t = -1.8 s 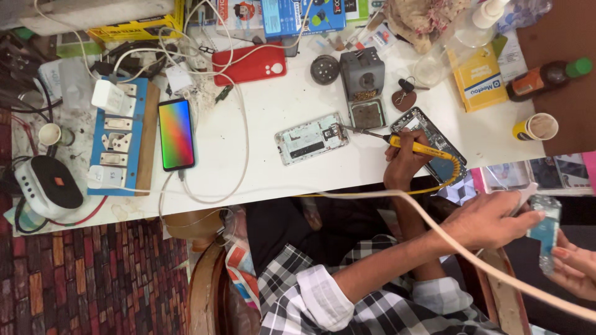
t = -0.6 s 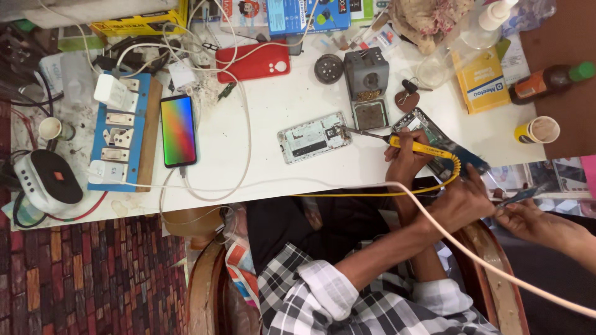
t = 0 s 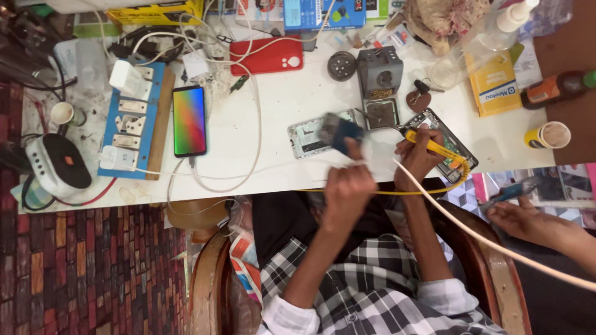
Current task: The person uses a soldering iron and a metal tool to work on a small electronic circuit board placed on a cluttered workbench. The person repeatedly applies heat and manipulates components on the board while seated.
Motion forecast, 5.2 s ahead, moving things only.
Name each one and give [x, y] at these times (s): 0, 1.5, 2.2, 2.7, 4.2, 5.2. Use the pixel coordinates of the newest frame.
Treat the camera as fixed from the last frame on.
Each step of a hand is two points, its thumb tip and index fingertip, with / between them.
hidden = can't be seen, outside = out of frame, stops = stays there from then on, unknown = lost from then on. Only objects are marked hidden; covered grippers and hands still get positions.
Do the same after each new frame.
yellow soldering iron: [430, 145] [426, 147] [424, 143] [425, 139] [416, 141] [416, 137]
blue circuit board: [341, 133] [325, 130] [323, 137] [323, 137] [329, 138] [328, 137]
metal tweezers: hidden hidden [288, 119] [303, 121] [306, 131] [312, 130]
left hand: [348, 163]/[348, 140] [314, 131]/[296, 118] [285, 112]/[284, 103] [298, 116]/[309, 112] [301, 122]/[312, 123] [307, 126]/[320, 129]
right hand: [426, 125]/[420, 137] [428, 127]/[416, 140] [426, 128]/[412, 136] [417, 128]/[410, 131] [409, 125]/[404, 137] [409, 126]/[407, 138]

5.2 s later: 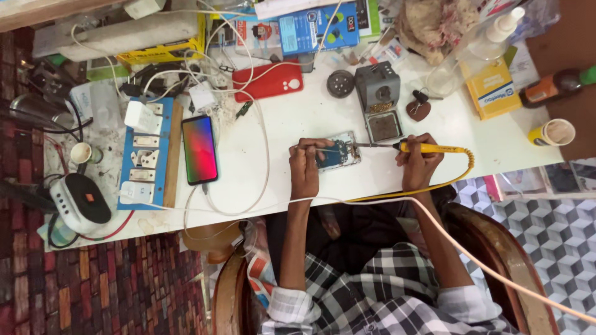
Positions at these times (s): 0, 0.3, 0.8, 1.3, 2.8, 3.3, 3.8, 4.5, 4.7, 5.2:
yellow soldering iron: [419, 147] [420, 152] [430, 152] [424, 149] [420, 152] stops
metal tweezers: [317, 149] [314, 151] [315, 154] [312, 155] [310, 153] [312, 156] [304, 152] [303, 156] [297, 155] [295, 153]
left hand: [312, 145]/[325, 147] [309, 146]/[318, 150] [312, 153]/[320, 155] [310, 152]/[318, 154] [305, 149]/[312, 153] [308, 150]/[315, 154] [298, 146]/[303, 141] [304, 170]/[297, 153] [298, 158]/[292, 152] [299, 148]/[308, 143]

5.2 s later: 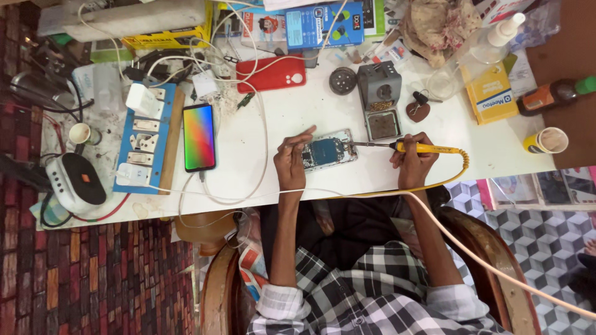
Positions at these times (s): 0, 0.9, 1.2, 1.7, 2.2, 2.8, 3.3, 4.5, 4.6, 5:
metal tweezers: [297, 144] [307, 146] stops

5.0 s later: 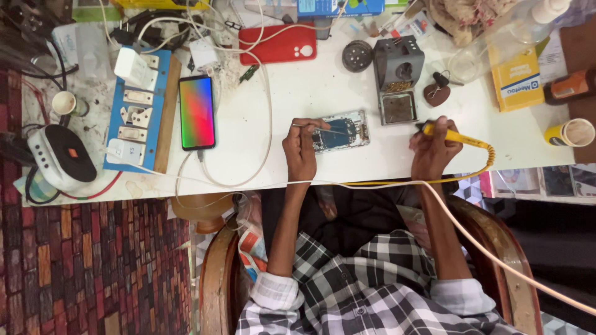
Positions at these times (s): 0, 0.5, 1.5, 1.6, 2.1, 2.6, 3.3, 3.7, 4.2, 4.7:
yellow soldering iron: [445, 134] [435, 137] [434, 135] [434, 134] [431, 132] [432, 132] [431, 132] [431, 133] stops
right hand: [440, 121]/[432, 128] [430, 120]/[425, 137] [428, 117]/[421, 133] [429, 117]/[421, 132] [425, 116]/[418, 132] [425, 118]/[417, 132] [425, 117]/[417, 131] [425, 118]/[417, 131] [423, 121]/[419, 136] [426, 121]/[421, 136]

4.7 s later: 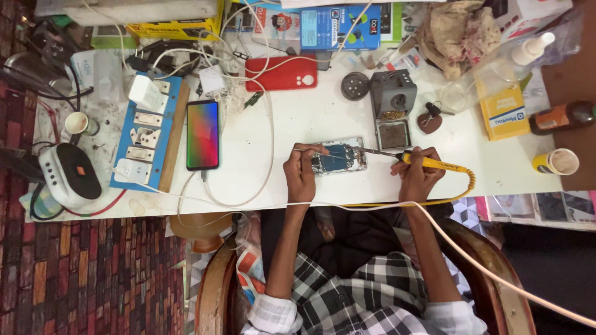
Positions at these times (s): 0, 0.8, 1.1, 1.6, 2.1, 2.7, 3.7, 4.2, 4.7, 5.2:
metal tweezers: [318, 154] [322, 150] [320, 151] [315, 152] [317, 152] [317, 152] [286, 153] [291, 150] [287, 150] [295, 151]
left hand: [308, 147]/[319, 150] [311, 140]/[321, 144] [310, 143]/[319, 147] [305, 143]/[315, 146] [308, 144]/[316, 147] [305, 145]/[315, 148] [285, 151]/[295, 154] [297, 148]/[307, 150] [292, 149]/[302, 147] [303, 148]/[312, 151]

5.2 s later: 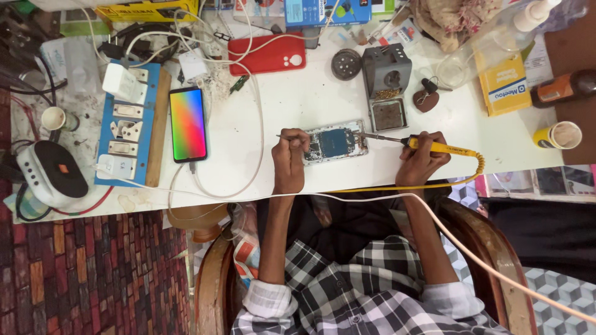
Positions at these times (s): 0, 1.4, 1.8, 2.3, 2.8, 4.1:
left hand: [298, 135]/[308, 138] [289, 138]/[299, 140] [289, 137]/[298, 141] [287, 138]/[298, 143] stops

